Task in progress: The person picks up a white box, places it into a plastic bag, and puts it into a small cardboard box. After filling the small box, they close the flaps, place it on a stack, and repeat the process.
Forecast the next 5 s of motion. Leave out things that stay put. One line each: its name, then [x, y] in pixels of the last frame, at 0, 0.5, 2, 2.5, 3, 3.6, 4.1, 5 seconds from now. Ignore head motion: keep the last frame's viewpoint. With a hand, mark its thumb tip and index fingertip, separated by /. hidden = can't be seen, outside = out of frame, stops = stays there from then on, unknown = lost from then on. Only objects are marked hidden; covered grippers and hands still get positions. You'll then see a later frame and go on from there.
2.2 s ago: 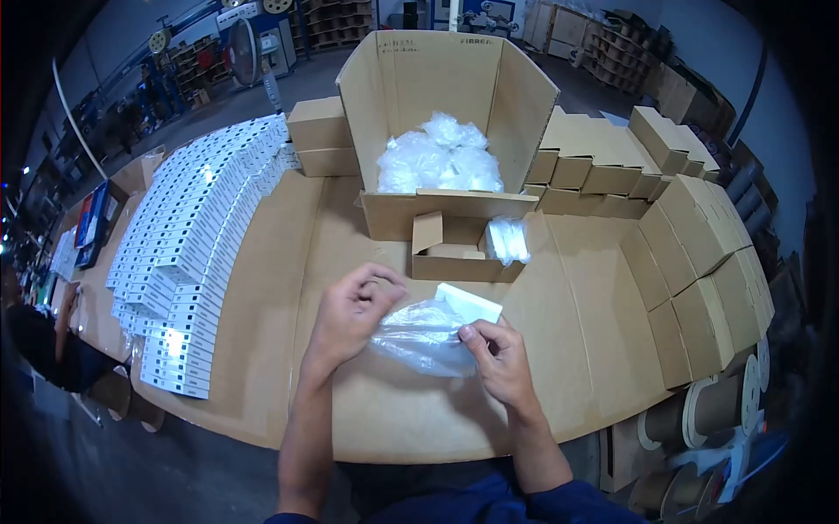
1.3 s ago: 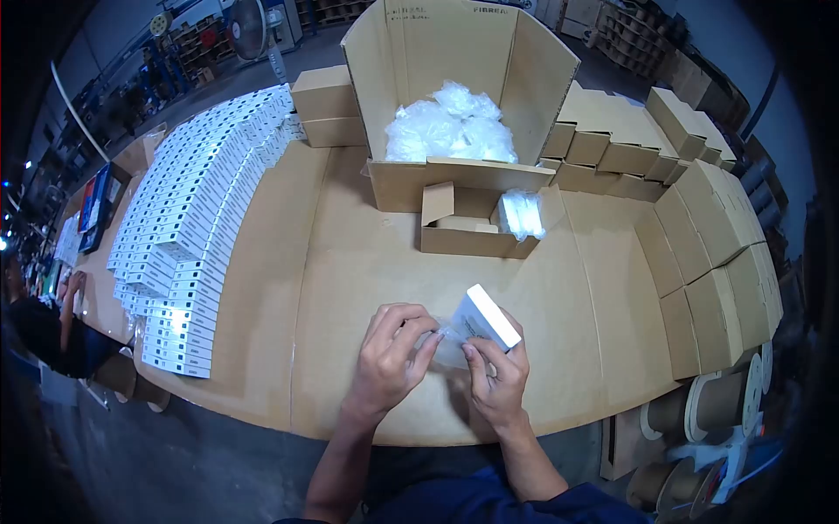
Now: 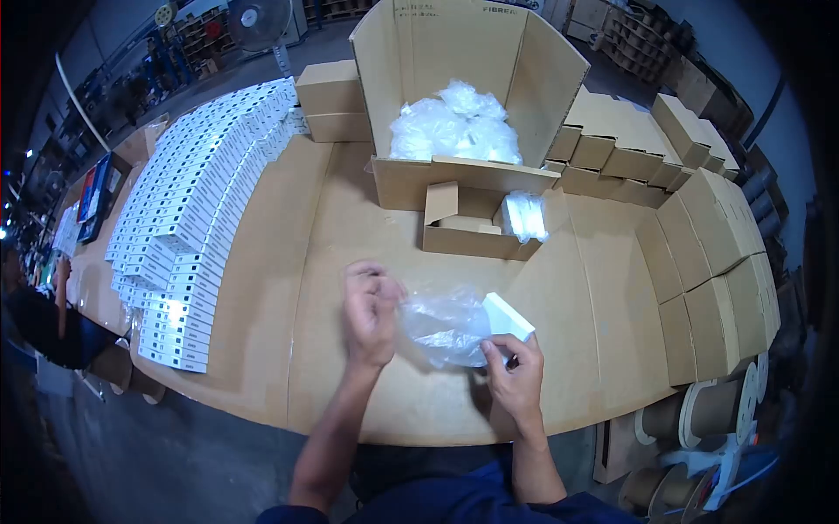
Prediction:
white box with logo: [506, 321] [520, 314] [439, 320] [428, 325] [431, 337] [439, 343] [434, 347] [445, 314]
clear plastic bag: [443, 327] [456, 313] [444, 363] [441, 360] [431, 332] [437, 336] [430, 338] [438, 314]
left hand: [403, 285]/[381, 266] [408, 343]/[403, 319] [444, 368]/[428, 332] [392, 337]/[411, 325] [387, 328]/[409, 314] [411, 331]/[421, 321] [394, 326]/[412, 327] [427, 333]/[426, 295]
right hand: [482, 346]/[487, 342] [491, 336]/[493, 336] [490, 331]/[448, 311] [474, 334]/[476, 307] [470, 328]/[470, 322] [477, 323]/[482, 309] [449, 359]/[444, 336] [479, 333]/[472, 323]

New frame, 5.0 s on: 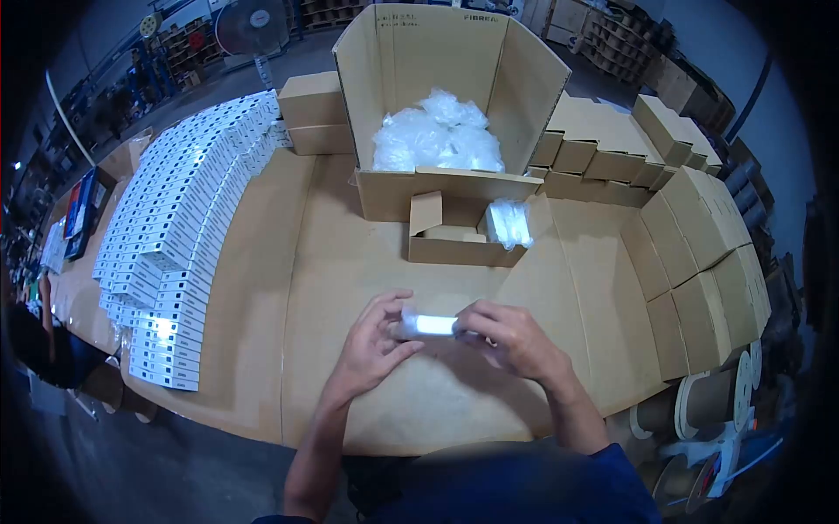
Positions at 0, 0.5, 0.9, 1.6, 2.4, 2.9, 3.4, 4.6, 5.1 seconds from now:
white box with logo: [434, 325] [493, 211] [489, 210] [489, 217] stops
clear plastic bag: [427, 325] [493, 206] [491, 205] [491, 213] stops
white box with logo: hidden hidden hidden hidden hidden [119, 307] [128, 324] [498, 103] [482, 178]
clear plastic bag: hidden hidden hidden hidden hidden hidden hidden [440, 110] [431, 197]
left hand: [417, 344]/[414, 306] [412, 285]/[416, 236] [403, 278]/[421, 235] [409, 288]/[419, 235] [125, 327]/[104, 304] [127, 320]/[113, 298] [138, 349]/[126, 331] [424, 97]/[419, 96] [342, 178]/[352, 164]
right hand: [469, 341]/[462, 332] [503, 238]/[510, 231] [496, 231]/[503, 221] [491, 233]/[496, 235] [171, 296]/[146, 280] [141, 285]/[123, 274] [147, 297]/[126, 274] [476, 122]/[484, 101] [485, 190]/[474, 204]

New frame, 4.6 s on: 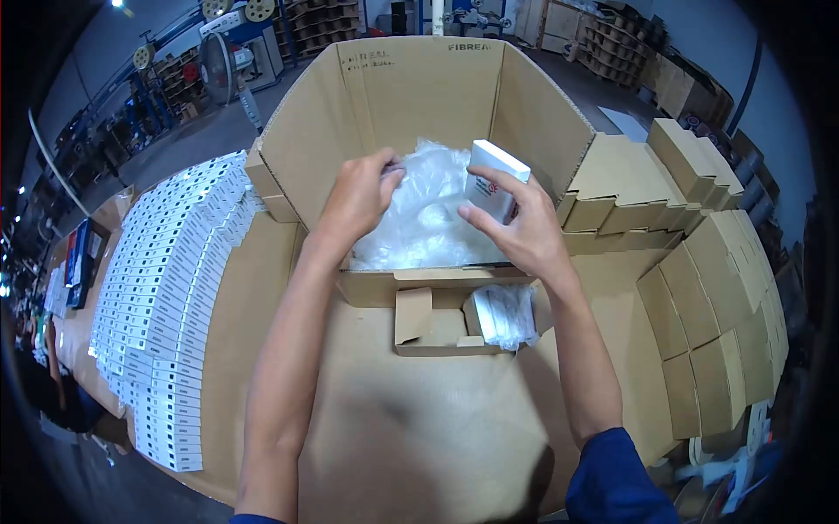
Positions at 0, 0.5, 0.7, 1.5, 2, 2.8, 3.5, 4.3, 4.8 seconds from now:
white box with logo: [496, 181] [472, 307] [454, 404] [454, 453] [460, 452] [471, 458] [477, 459] [501, 449] [431, 481]
clear plastic bag: [422, 186] [407, 333] [391, 413] [399, 488] [432, 492] [431, 488] [419, 484] [414, 479] [408, 484]
left hand: [400, 172]/[395, 168] [293, 332]/[306, 302] [383, 457]/[373, 423] [351, 481]/[332, 473] [417, 485]/[415, 486] [427, 479]/[411, 473] [400, 453]/[404, 442] [421, 488]/[389, 458] [422, 489]/[387, 452]
right hand: [465, 213]/[476, 177] [474, 327]/[462, 334] [457, 424]/[438, 420] [440, 477]/[439, 472] [445, 475]/[448, 468] [454, 478]/[456, 474] [462, 485]/[464, 479] [511, 469]/[544, 433] [452, 487]/[483, 468]

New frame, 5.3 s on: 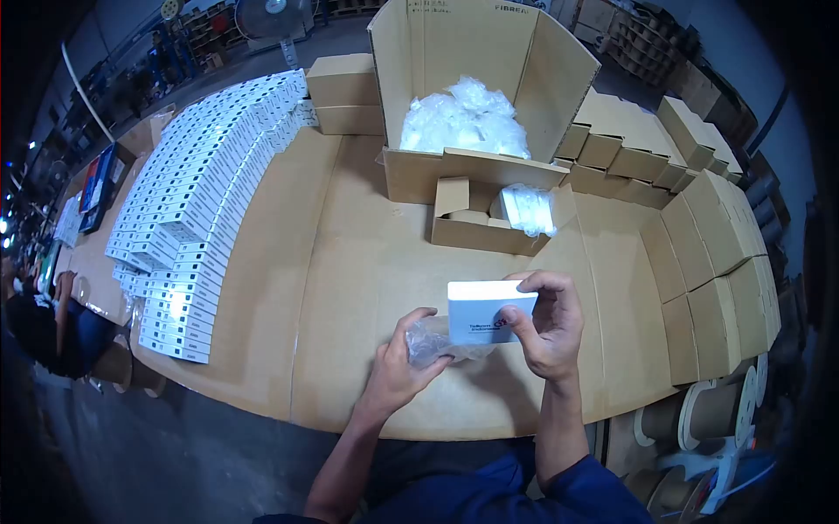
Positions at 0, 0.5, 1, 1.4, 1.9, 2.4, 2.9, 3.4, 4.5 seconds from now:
white box with logo: [489, 312] [443, 312] [418, 307] [420, 311] [430, 325] [421, 344] [426, 332] [436, 328] [442, 325]
clear plastic bag: [439, 343] [442, 351] [429, 363] [430, 365] [432, 356] [425, 339] [427, 325] [435, 321] [439, 324]
left hand: [451, 359]/[428, 308] [450, 361]/[422, 316] [388, 324]/[402, 306] [387, 322]/[404, 306] [384, 327]/[397, 311] [377, 310]/[377, 310] [384, 311]/[386, 311] [414, 319]/[426, 312] [427, 336]/[430, 316]
right hand: [500, 312]/[522, 285] [463, 302]/[464, 288] [471, 333]/[463, 315] [469, 326]/[466, 320] [470, 328]/[469, 321] [472, 310]/[474, 287] [439, 325]/[435, 313] [458, 317]/[441, 314] [462, 340]/[456, 312]

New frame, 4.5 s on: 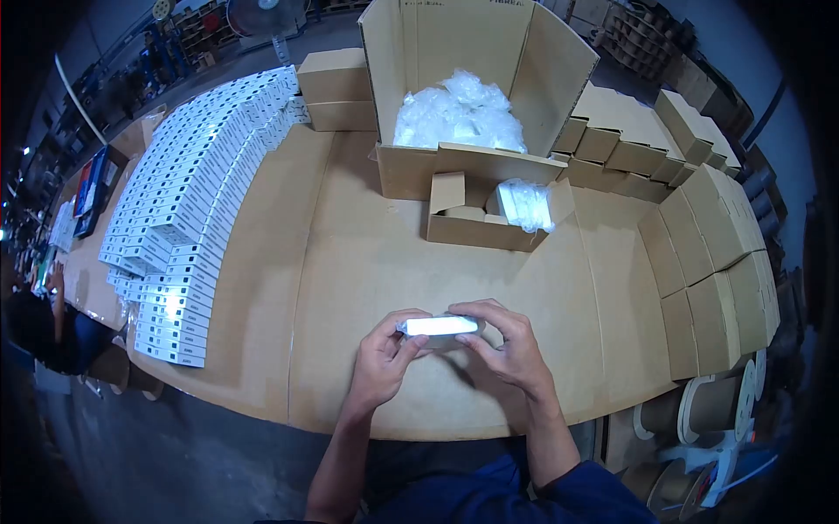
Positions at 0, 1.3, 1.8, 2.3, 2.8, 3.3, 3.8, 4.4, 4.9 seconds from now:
white box with logo: [439, 326] [505, 189] [494, 201] stops
clear plastic bag: [437, 325] [509, 182] [497, 196] stops
white box with logo: hidden hidden hidden hidden [150, 240] [156, 231] [162, 231] [492, 75] [500, 79]
left hand: [424, 337]/[427, 316] [472, 269]/[489, 231] [476, 273]/[486, 236] [470, 277]/[476, 226] [195, 277]/[170, 252] [163, 248]/[157, 222] [174, 265]/[165, 247] [423, 112]/[439, 98] [468, 78]/[462, 76]
right hand: [460, 340]/[453, 313] [511, 206]/[520, 196] [497, 213]/[502, 209] [526, 199]/[536, 168] [255, 253]/[233, 225] [197, 222]/[176, 206] [197, 226]/[195, 195] [496, 98]/[483, 90] [476, 101]/[488, 97]

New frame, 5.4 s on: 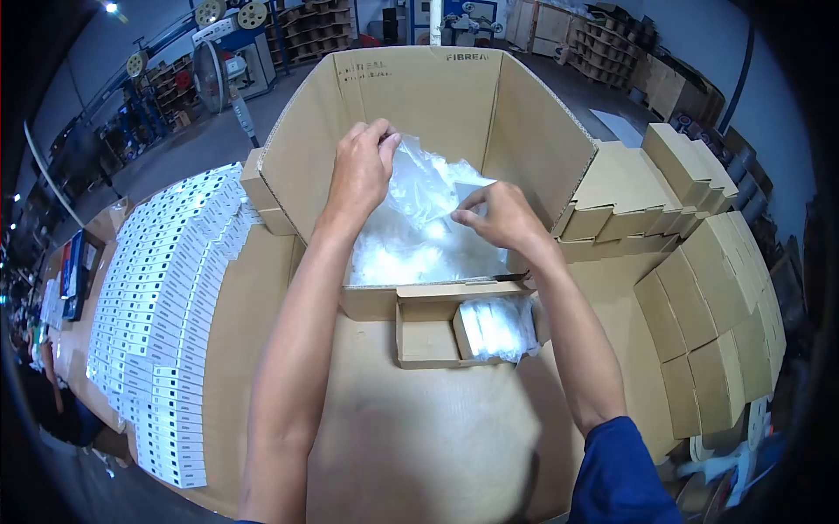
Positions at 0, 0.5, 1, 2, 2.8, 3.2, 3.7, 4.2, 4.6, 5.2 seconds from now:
white box with logo: [475, 191] [473, 195] [492, 188] [508, 501] [512, 467] [508, 465] [496, 484] [479, 467] [473, 466] [456, 506]
clear plastic bag: [421, 181] [422, 185] [428, 159] [425, 516] [450, 470] [445, 472] [438, 500] [445, 487] [432, 485] [442, 509]
left hand: [393, 136]/[387, 138] [388, 124]/[374, 129] [399, 155]/[400, 152] [425, 500]/[416, 489] outside [365, 478]/[374, 439] [406, 481]/[395, 466] [429, 494]/[428, 474] [432, 492]/[426, 469] [444, 506]/[440, 478]
right hand: [455, 218]/[464, 211] [465, 170]/[457, 192] [484, 152]/[468, 182] [487, 521]/[492, 482] [489, 486]/[493, 477] [482, 489]/[482, 481] [482, 503]/[484, 495] [463, 490]/[462, 479] [459, 499]/[465, 477] outside/[455, 519]

